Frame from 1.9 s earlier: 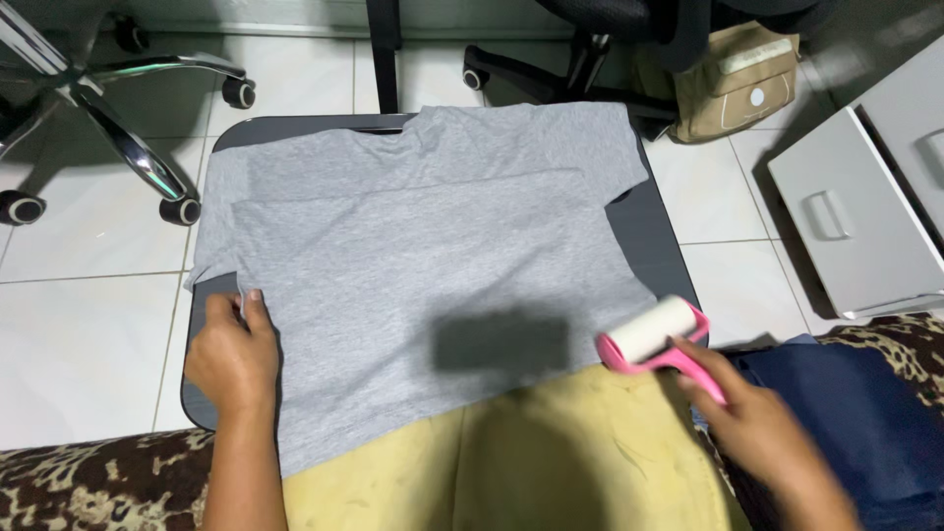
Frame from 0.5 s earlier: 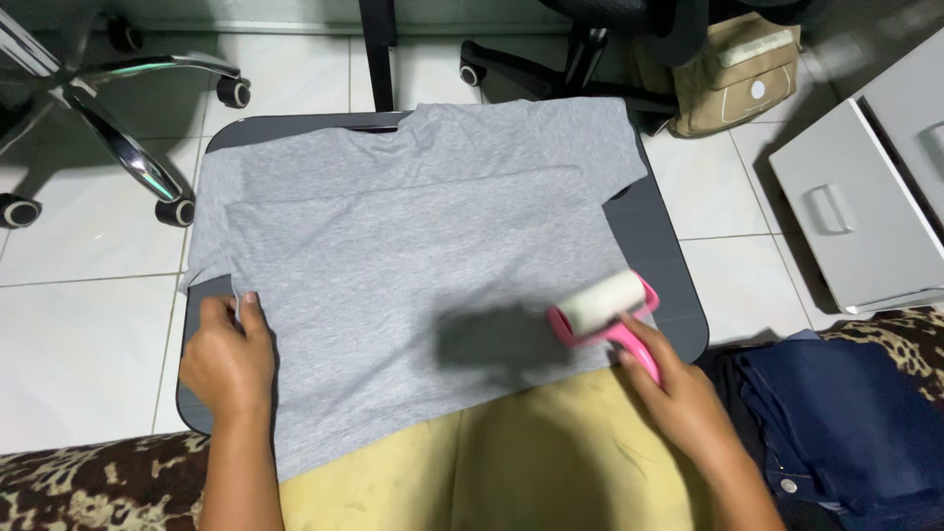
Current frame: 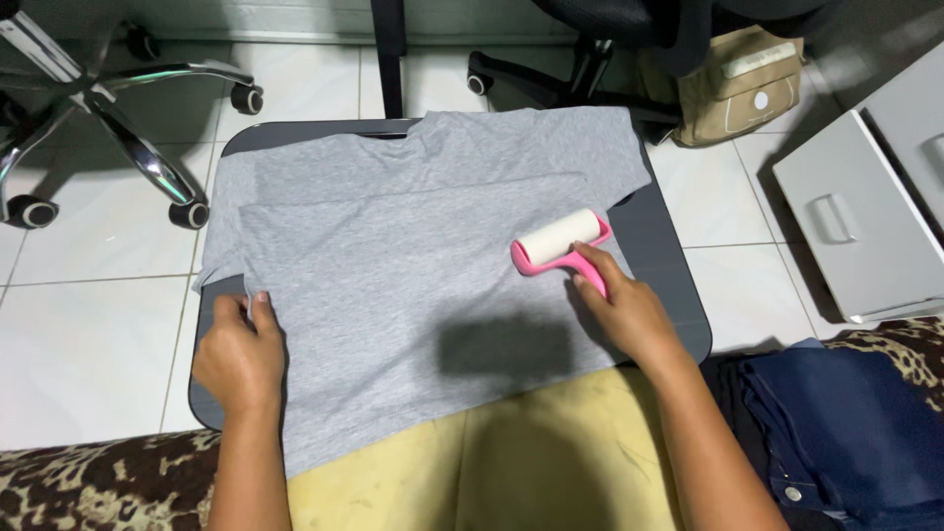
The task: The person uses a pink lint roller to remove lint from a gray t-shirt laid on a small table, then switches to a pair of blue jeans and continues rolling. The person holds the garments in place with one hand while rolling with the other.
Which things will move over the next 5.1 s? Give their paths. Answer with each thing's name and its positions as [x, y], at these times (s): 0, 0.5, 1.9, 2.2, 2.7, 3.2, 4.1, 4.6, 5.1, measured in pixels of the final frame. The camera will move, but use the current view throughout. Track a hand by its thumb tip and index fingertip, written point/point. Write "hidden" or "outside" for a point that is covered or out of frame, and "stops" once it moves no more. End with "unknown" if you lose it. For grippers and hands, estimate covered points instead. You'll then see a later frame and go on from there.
pink lint roller: [565, 246] [564, 243] [501, 306] [440, 265] [449, 275] [481, 297] [421, 293] [409, 292] [291, 310]
gray t-shirt: [431, 276] [433, 277] [441, 270] [441, 269] [440, 270] [440, 271] [419, 260] [426, 257] [435, 257]
left hand: [263, 293]/[247, 309] [264, 292]/[247, 308] [244, 260]/[234, 275] [241, 262]/[230, 277] [245, 264]/[234, 277] [242, 265]/[233, 279] [249, 339]/[238, 350] [249, 350]/[242, 356] [248, 352]/[242, 359]
right hand: [580, 284]/[584, 247] [574, 280]/[581, 244] [534, 350]/[524, 302] [460, 303]/[456, 264] [477, 313]/[472, 274] [515, 342]/[507, 297] [463, 294]/[433, 282] [454, 290]/[423, 281] [339, 307]/[309, 298]

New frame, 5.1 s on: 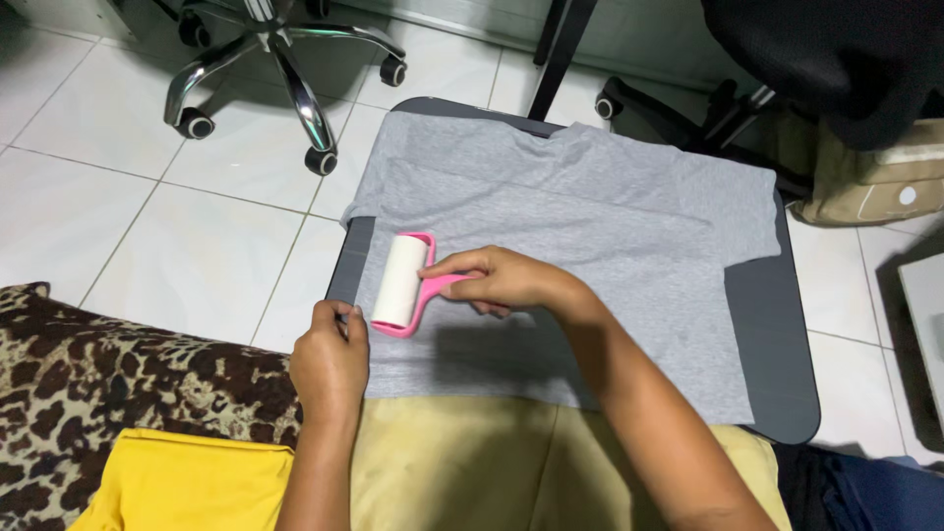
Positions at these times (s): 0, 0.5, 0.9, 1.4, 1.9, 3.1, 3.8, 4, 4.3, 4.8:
pink lint roller: [409, 283] [395, 286] [506, 305] [743, 365] [673, 298] [643, 271] [636, 307] [628, 289] [586, 196] [618, 227]
gray t-shirt: [549, 271] [551, 274] [543, 275] [536, 276] [551, 279] [541, 343] stops
left hand: [356, 310]/[347, 315] [355, 311]/[345, 316] [350, 315]/[341, 318] [343, 316]/[330, 322] [407, 316]/[389, 317] [547, 475]/[547, 388] [569, 314]/[547, 253] [562, 324]/[528, 253] [564, 328]/[531, 254] [546, 234]/[544, 206]
right hand: [454, 294]/[426, 276] [439, 292]/[411, 276] [557, 315]/[526, 300] [806, 409]/[779, 365] [685, 352]/[703, 336] [649, 316]/[677, 279] [657, 356]/[677, 309] [640, 333]/[642, 296] [588, 230]/[593, 200] [629, 269]/[639, 237]

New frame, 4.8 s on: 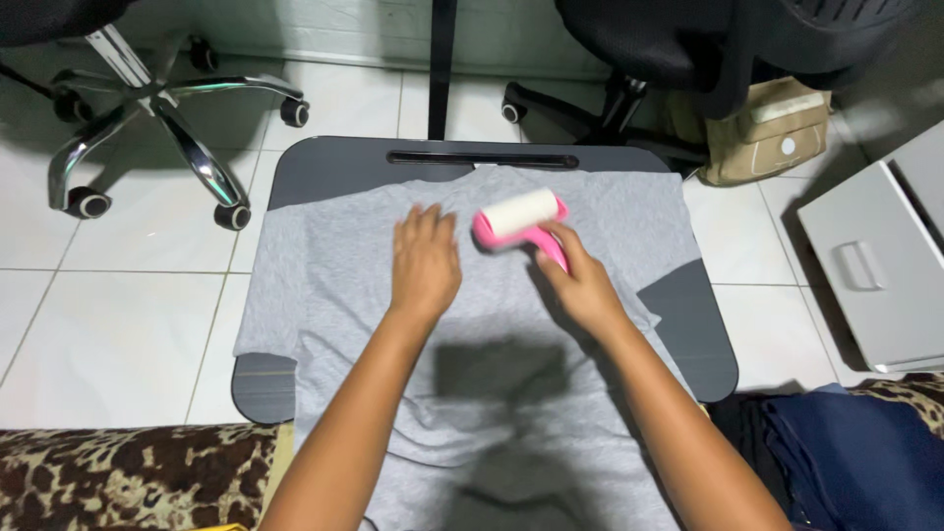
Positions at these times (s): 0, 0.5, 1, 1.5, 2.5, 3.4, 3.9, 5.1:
pink lint roller: [522, 221] [622, 209] [561, 294] [598, 253] [600, 317] [558, 230] [586, 293] [595, 308]
gray t-shirt: [475, 350] [467, 335] [464, 345] [460, 367] [452, 370] stops
left hand: [460, 241]/[455, 215] [474, 232]/[452, 191] [502, 320]/[474, 263] [499, 297]/[475, 247] [518, 269]/[506, 231] [516, 269]/[500, 230] stops
right hand: [540, 258]/[544, 227] [637, 241]/[644, 219] [589, 343]/[594, 299] [616, 307]/[620, 286] [613, 360]/[606, 317] [563, 259]/[561, 226] [597, 335]/[595, 298] [612, 354]/[606, 314]

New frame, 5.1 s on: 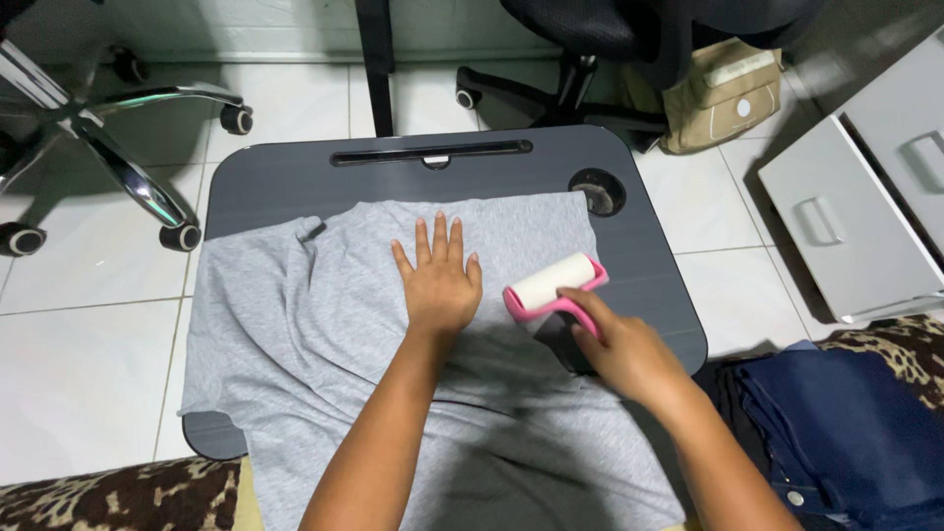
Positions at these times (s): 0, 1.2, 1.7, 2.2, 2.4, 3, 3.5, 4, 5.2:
pink lint roller: [556, 291] [634, 235] [622, 223] [575, 280] [544, 279] [494, 204] [493, 206] [489, 202] [630, 226]
left hand: [472, 259]/[453, 220] [527, 333]/[526, 325] [513, 340]/[519, 336] [511, 268]/[499, 228] [475, 268]/[462, 230] [462, 265]/[444, 227] [462, 263]/[444, 226] [462, 263]/[443, 227] [535, 292]/[522, 252]
right hand: [577, 335]/[568, 295] [622, 284]/[632, 277] [610, 277]/[636, 262] [595, 320]/[607, 272] [560, 314]/[556, 280] [506, 230]/[501, 209] [506, 232]/[502, 211] [494, 221]/[492, 199] [646, 262]/[652, 230]

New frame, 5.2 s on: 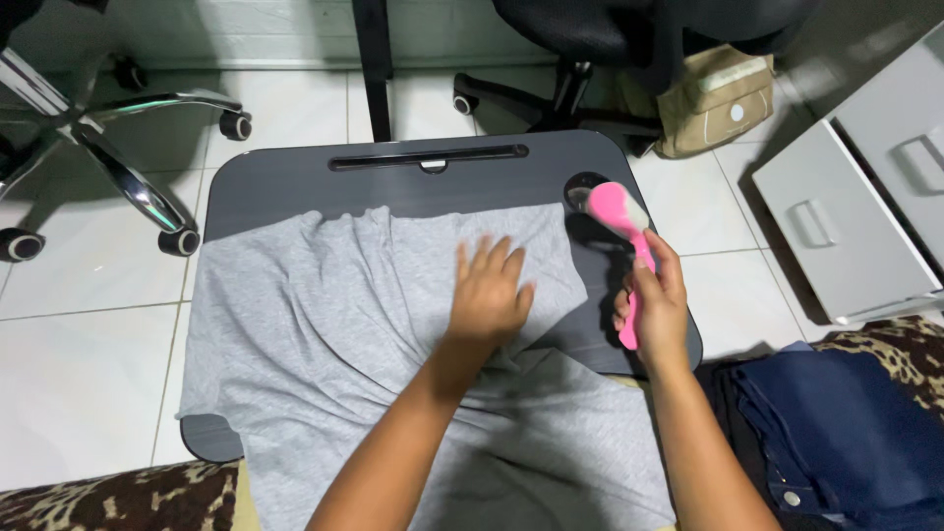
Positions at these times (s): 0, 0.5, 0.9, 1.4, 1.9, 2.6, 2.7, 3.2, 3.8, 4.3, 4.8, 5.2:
pink lint roller: [621, 226] [618, 230] [537, 257] [523, 230] [516, 216] [524, 229] [524, 225] [538, 254] [609, 286] [557, 244] [606, 251] [535, 222]
left hand: [530, 293]/[516, 253] [569, 302]/[565, 246] [472, 261]/[464, 228] [472, 264]/[458, 230] [472, 262]/[456, 228] [472, 260]/[456, 225] [472, 261]/[457, 225] [471, 259]/[461, 225] [471, 260]/[459, 226] [469, 258]/[458, 223] [470, 258]/[459, 222] [455, 250]/[441, 219]
right hand: [637, 261]/[642, 230] [632, 265]/[636, 238] [553, 297]/[549, 267] [527, 253]/[524, 230] [524, 242]/[521, 218] [531, 254]/[527, 226] [530, 253]/[528, 225] [551, 290]/[548, 256] [619, 329]/[616, 293] [567, 273]/[564, 243] [617, 292]/[618, 261] [568, 232]/[566, 228]

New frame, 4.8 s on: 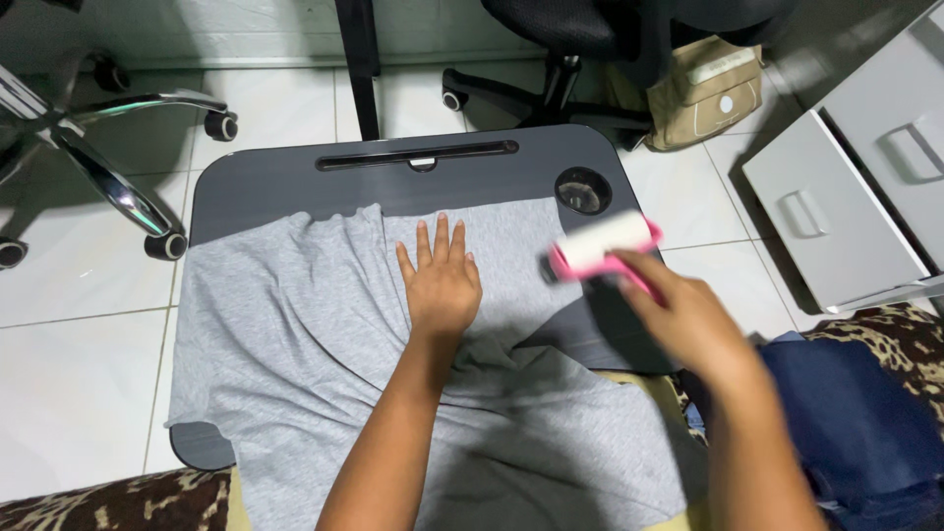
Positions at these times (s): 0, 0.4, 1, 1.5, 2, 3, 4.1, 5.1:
pink lint roller: [606, 249] [534, 221] [495, 279] [501, 279] [552, 254] [505, 293] [477, 267] [590, 230]
left hand: [470, 258]/[457, 223] [455, 251]/[440, 221] [470, 320]/[442, 266] [483, 337]/[449, 269] [482, 336]/[448, 268] [481, 336]/[447, 268] [482, 336]/[447, 267] [465, 309]/[440, 260]
right hand: [619, 291]/[618, 260] [567, 231]/[566, 228] [521, 270]/[522, 258] [528, 267]/[540, 264] [573, 251]/[577, 235] [522, 288]/[525, 267] [497, 258]/[497, 239] [594, 224]/[617, 209]

